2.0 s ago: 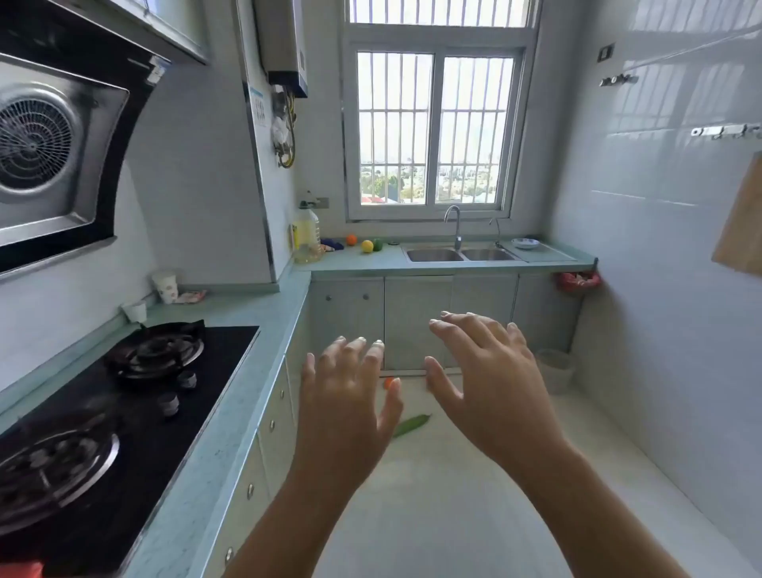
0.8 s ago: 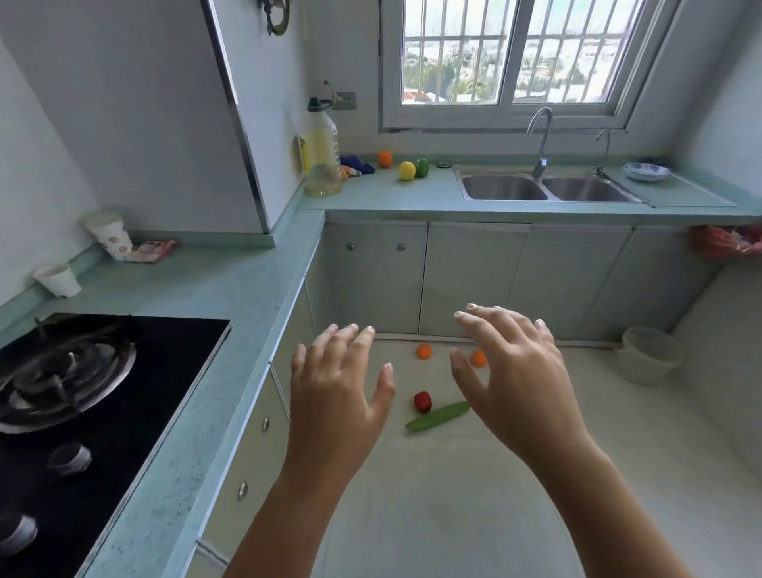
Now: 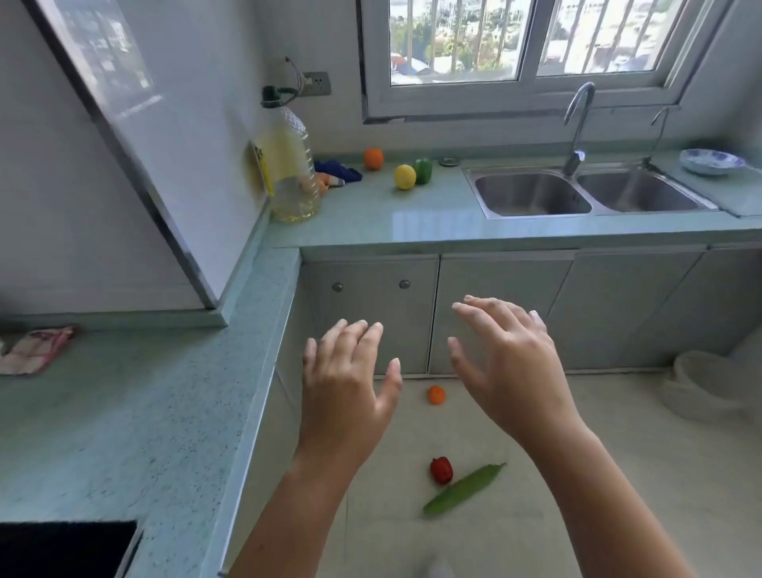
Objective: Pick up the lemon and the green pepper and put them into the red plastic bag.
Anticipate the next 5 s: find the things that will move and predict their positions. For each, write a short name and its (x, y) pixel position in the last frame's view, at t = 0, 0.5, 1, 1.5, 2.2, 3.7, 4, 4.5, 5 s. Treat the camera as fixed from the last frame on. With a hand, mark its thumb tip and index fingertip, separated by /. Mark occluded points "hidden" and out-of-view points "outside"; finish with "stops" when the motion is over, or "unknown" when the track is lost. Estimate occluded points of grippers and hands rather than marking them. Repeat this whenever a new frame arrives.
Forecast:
yellow lemon: (405, 178) (405, 178) (405, 178) (405, 178) (405, 178) (404, 174) (400, 172) (388, 157) (366, 156)
green bell pepper: (423, 170) (423, 170) (423, 170) (423, 170) (423, 170) (422, 168) (422, 168) (415, 148) (392, 145)
left hand: (391, 360)/(375, 330) (400, 225)/(387, 215) (350, 167)/(345, 163) (351, 156)/(348, 155) (400, 152)/(396, 152) (410, 175)/(402, 161) (405, 173)/(396, 159) (394, 160)/(383, 142) (374, 159)/(358, 141)
right hand: (455, 338)/(458, 313) (434, 208)/(434, 201) (373, 156)/(380, 157) (372, 156)/(376, 147) (415, 152)/(420, 150) (414, 171)/(423, 160) (415, 171)/(424, 160) (408, 152)/(416, 136) (384, 152)/(392, 130)

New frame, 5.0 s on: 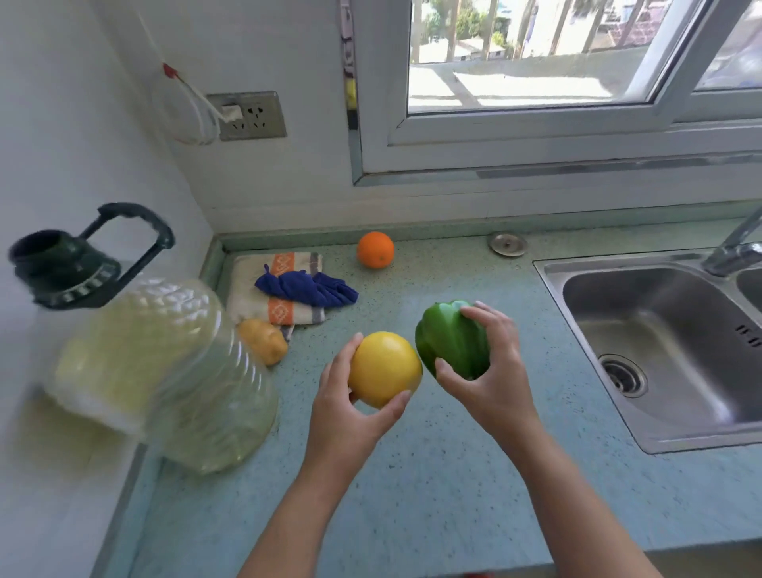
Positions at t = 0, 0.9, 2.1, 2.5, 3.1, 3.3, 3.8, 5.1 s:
yellow lemon: (385, 369) outside hidden hidden hidden hidden hidden hidden
green bell pepper: (452, 341) outside hidden hidden hidden hidden hidden hidden
left hand: (410, 394)/(362, 329) outside unknown
right hand: (432, 363)/(456, 310) outside unknown

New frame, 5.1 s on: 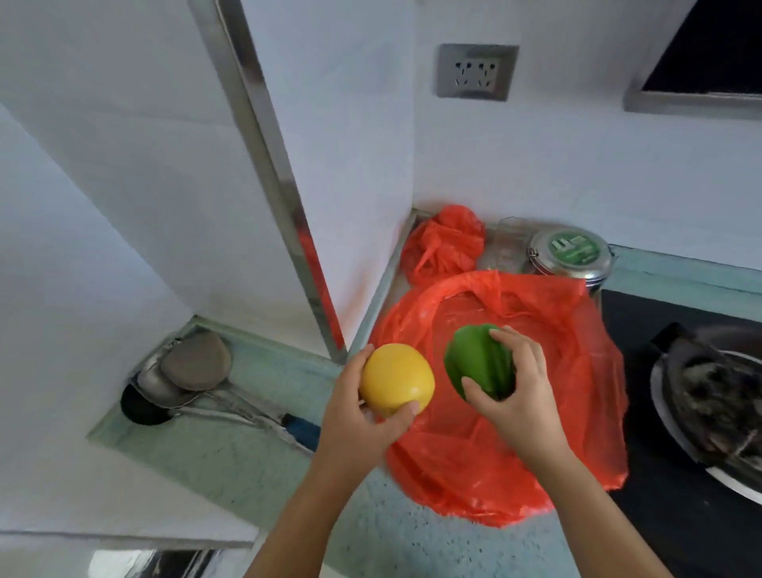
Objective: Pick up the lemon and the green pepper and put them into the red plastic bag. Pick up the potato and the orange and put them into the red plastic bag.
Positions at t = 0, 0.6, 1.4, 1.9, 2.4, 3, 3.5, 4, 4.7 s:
yellow lemon: (396, 380) (468, 333) (477, 313) (471, 316) (466, 317) (466, 317) (466, 317) (466, 317) hidden
green bell pepper: (480, 362) (526, 335) (522, 318) (519, 319) (517, 322) (517, 322) (517, 322) (517, 322) hidden
left hand: (417, 408)/(378, 347) (483, 349)/(467, 303) (489, 328)/(477, 280) (482, 330)/(467, 281) (471, 345)/(456, 301) (469, 413)/(477, 372) outside/(553, 531) outside unknown
right hand: (462, 384)/(483, 331) (507, 340)/(534, 308) (501, 323)/(535, 291) (504, 326)/(540, 293) (514, 344)/(544, 311) (506, 426)/(532, 395) outside unknown

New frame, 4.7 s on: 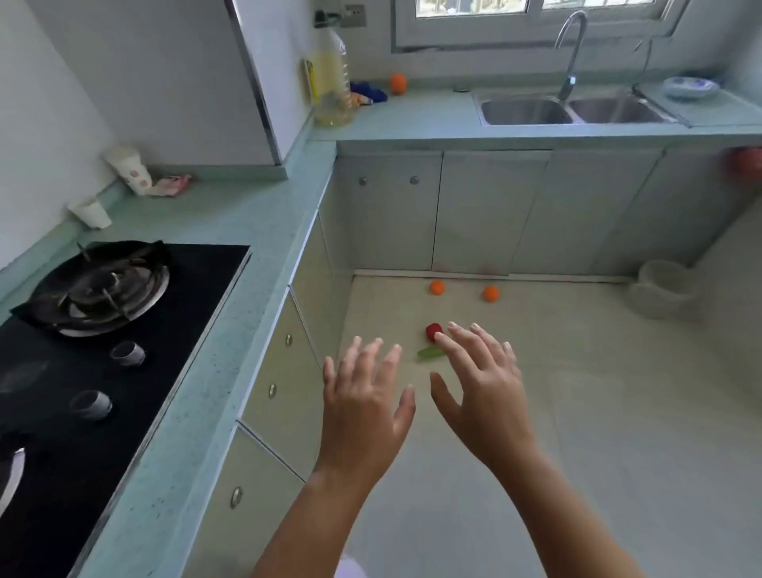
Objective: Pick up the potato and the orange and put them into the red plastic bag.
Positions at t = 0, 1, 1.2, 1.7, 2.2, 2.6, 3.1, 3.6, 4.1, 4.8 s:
left hand: (408, 386)/(395, 354) (390, 189)/(385, 183) (395, 167)/(390, 162) (398, 124)/(393, 122) (387, 105)/(383, 106) (372, 88)/(369, 89) (375, 84)/(372, 84) (379, 83)/(374, 81) (370, 100)/(363, 92) (359, 108)/(350, 100)
right hand: (437, 369)/(439, 336) (406, 179)/(411, 174) (408, 156)/(411, 152) (416, 111)/(419, 109) (403, 97)/(407, 97) (384, 77)/(389, 78) (384, 79)/(387, 74) (394, 78)/(395, 68) (393, 82)/(393, 74) (392, 86)/(394, 76)

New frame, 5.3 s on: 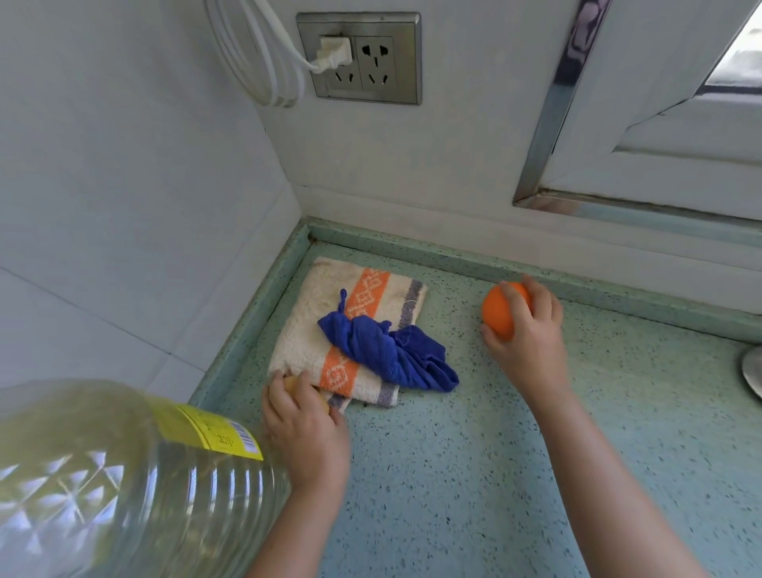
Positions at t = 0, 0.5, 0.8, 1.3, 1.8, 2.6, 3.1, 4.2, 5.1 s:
potato: (300, 396) (320, 410) (368, 443) outside hidden hidden hidden hidden hidden
orange: (507, 310) (506, 338) (517, 387) (549, 577) outside hidden hidden hidden hidden
left hand: (338, 423)/(311, 386) (351, 437)/(324, 396) (395, 445)/(363, 400) outside/(398, 551) unknown
right hand: (485, 329)/(503, 288) (482, 356)/(503, 312) (483, 406)/(511, 355) outside/(555, 539) outside unknown

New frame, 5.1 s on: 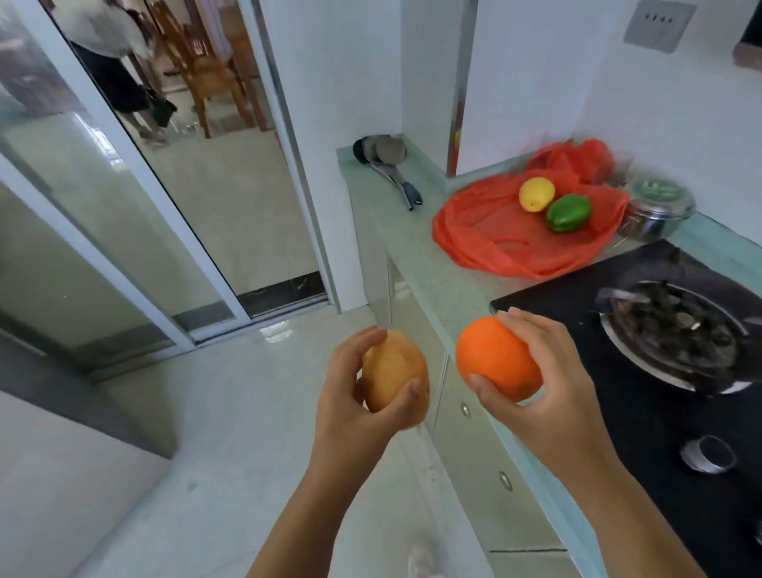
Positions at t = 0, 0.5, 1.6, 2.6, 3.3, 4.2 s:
potato: (394, 379) (314, 259) (393, 138) (514, 189) (538, 200) (532, 199)
orange: (499, 358) (388, 246) (438, 145) (568, 219) (580, 217) (572, 213)
left hand: (419, 386)/(390, 334) (326, 262)/(312, 232) (397, 141)/(404, 127) (521, 192)/(527, 185) (543, 209)/(553, 192) (533, 205)/(541, 191)
right hand: (472, 380)/(493, 312) (370, 257)/(390, 225) (422, 152)/(449, 131) (554, 216)/(587, 211) (565, 211)/(602, 213) (551, 216)/(580, 210)

